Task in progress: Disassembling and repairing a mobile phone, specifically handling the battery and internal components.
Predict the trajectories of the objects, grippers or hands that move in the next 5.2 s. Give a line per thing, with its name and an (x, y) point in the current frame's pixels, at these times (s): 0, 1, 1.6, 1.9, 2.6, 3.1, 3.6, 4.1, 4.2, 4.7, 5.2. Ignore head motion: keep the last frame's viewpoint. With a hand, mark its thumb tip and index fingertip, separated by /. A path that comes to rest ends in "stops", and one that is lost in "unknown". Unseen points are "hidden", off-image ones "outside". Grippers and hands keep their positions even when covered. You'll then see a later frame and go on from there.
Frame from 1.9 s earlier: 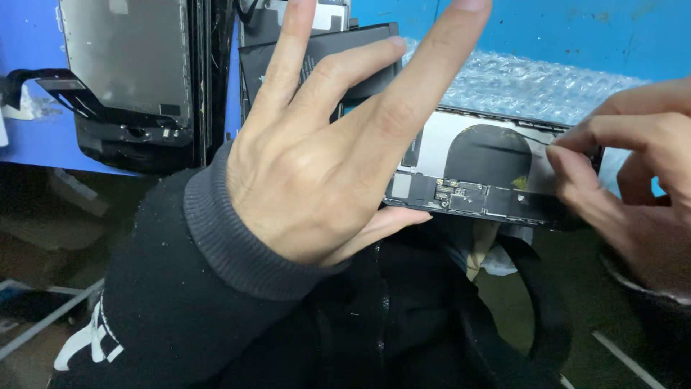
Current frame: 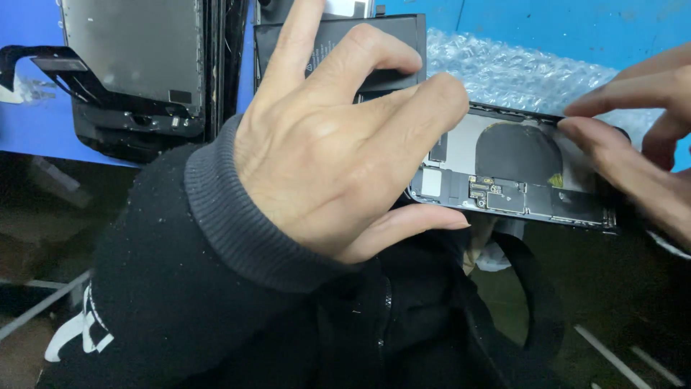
open phone chassis: (514, 168) (510, 168) (512, 169) (504, 168) (499, 171) (491, 175) (490, 171) (484, 172) (486, 172) (475, 183) (509, 172)
black phone battery: (340, 56) (339, 53) (359, 32) stops
left hand: (443, 222)/(441, 97) (442, 228)/(443, 118) (446, 227)/(447, 111) (420, 222)/(439, 116) (415, 205)/(487, 71) (413, 196)/(492, 75) (416, 206)/(492, 73) (407, 204)/(484, 49) (401, 199)/(474, 59) (418, 190)/(460, 68) (430, 219)/(470, 115)
right hand: (568, 137)/(567, 124) (534, 133)/(536, 107) (543, 140)/(543, 112) (552, 153)/(549, 122) (539, 136)/(534, 113) (508, 131)/(487, 86) (528, 136)/(506, 100) (498, 125)/(483, 96) (505, 127)/(480, 85) (514, 118)/(498, 82) (606, 144)/(597, 104)

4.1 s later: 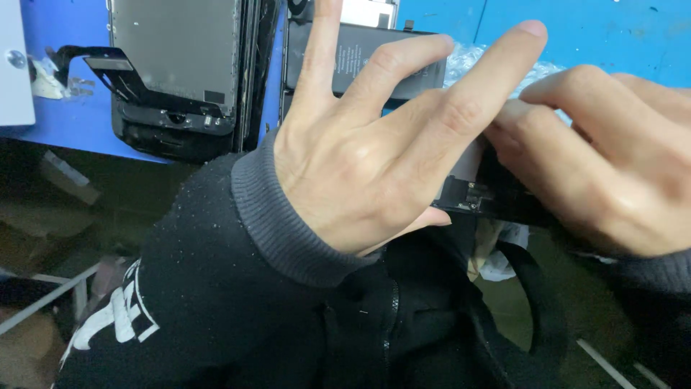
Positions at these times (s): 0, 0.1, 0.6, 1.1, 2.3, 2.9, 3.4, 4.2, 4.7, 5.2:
open phone chassis: (492, 175) (495, 175) (483, 185) (515, 175) (519, 175) (536, 145) (538, 146) (589, 138) (538, 167) (541, 181)
thin black strip: hidden hidden hidden hidden hidden hidden (511, 72) (518, 57) (659, 158) (663, 159)
left hand: (415, 206)/(496, 58) (409, 201)/(486, 68) (426, 193)/(474, 76) (437, 221)/(478, 120) (448, 230)/(512, 122) (483, 214)/(523, 89) (485, 200)/(514, 92) (518, 209)/(507, 176) (435, 223)/(484, 99) (438, 172)/(458, 151)
right hand: (504, 131)/(490, 103) (511, 132)/(488, 92) (520, 124)/(505, 89) (605, 150)/(596, 112) (552, 162)/(545, 120) (569, 124)/(544, 73) (548, 130)/(547, 80) (562, 137)/(556, 81) (642, 190)/(659, 172) (687, 208)/(683, 176)

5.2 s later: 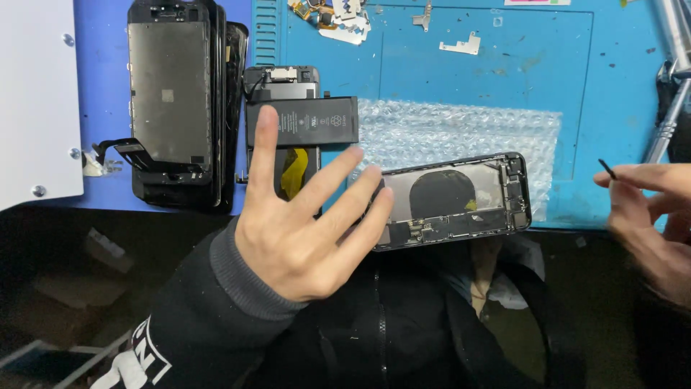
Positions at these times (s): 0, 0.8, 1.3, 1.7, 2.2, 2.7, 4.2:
open phone chassis: (445, 202) (460, 223) (478, 157) (490, 162) (458, 188) stops
thin black strip: (608, 170) (622, 162) (670, 149) (665, 143) (676, 135) (643, 115) (585, 155)
left hand: (368, 206)/(379, 188) (448, 268)/(495, 284) (576, 258)/(632, 229) (533, 238)/(555, 207) (493, 241)/(535, 156) (506, 253)/(531, 149) (473, 332)/(479, 329)
right hand: (643, 210)/(631, 182) (622, 193)/(631, 162) (639, 176)/(662, 149) (640, 173)/(663, 138) (642, 172)/(668, 135) (631, 142)/(654, 126) (609, 227)/(604, 200)

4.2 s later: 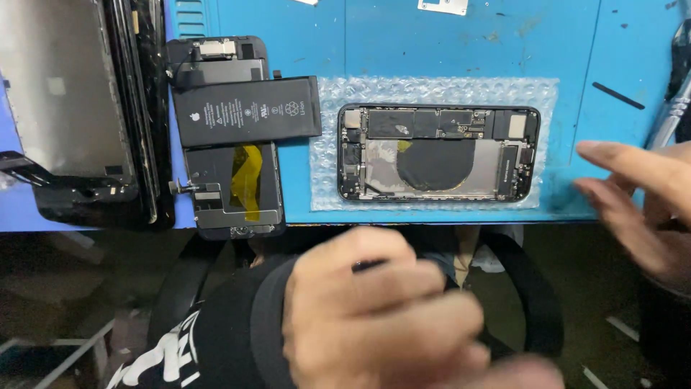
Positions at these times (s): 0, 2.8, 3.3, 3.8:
left hand: (464, 327)/(471, 324) (474, 334)/(487, 344) (448, 319)/(461, 332) (400, 253)/(427, 210)

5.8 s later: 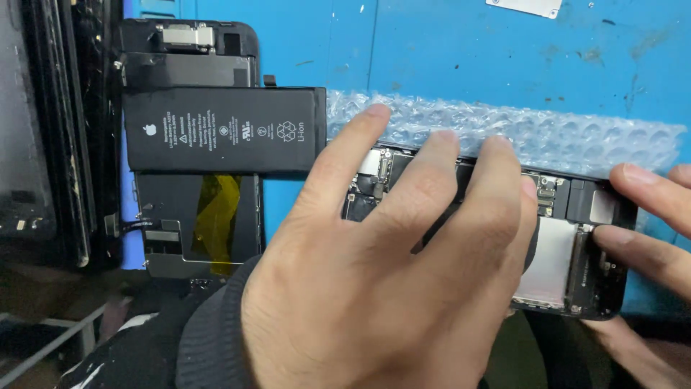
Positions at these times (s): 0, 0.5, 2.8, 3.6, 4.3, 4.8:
open phone chassis: (486, 232) (486, 226) (481, 231) (499, 228) (492, 209) (493, 216)
left hand: (503, 234)/(508, 199) (446, 305)/(464, 161) (401, 269)/(423, 125) (387, 284)/(402, 138) (379, 273)/(406, 160) (384, 267)/(425, 148)

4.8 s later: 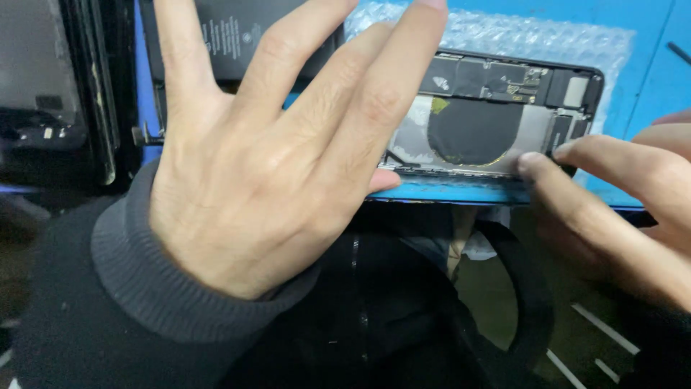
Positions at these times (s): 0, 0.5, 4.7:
open phone chassis: (475, 113) (515, 114) (515, 114)
left hand: (377, 173)/(420, 17) (451, 234)/(476, 93) (479, 196)/(507, 201)
right hand: (556, 205)/(519, 167) outside (647, 322)/(623, 282)

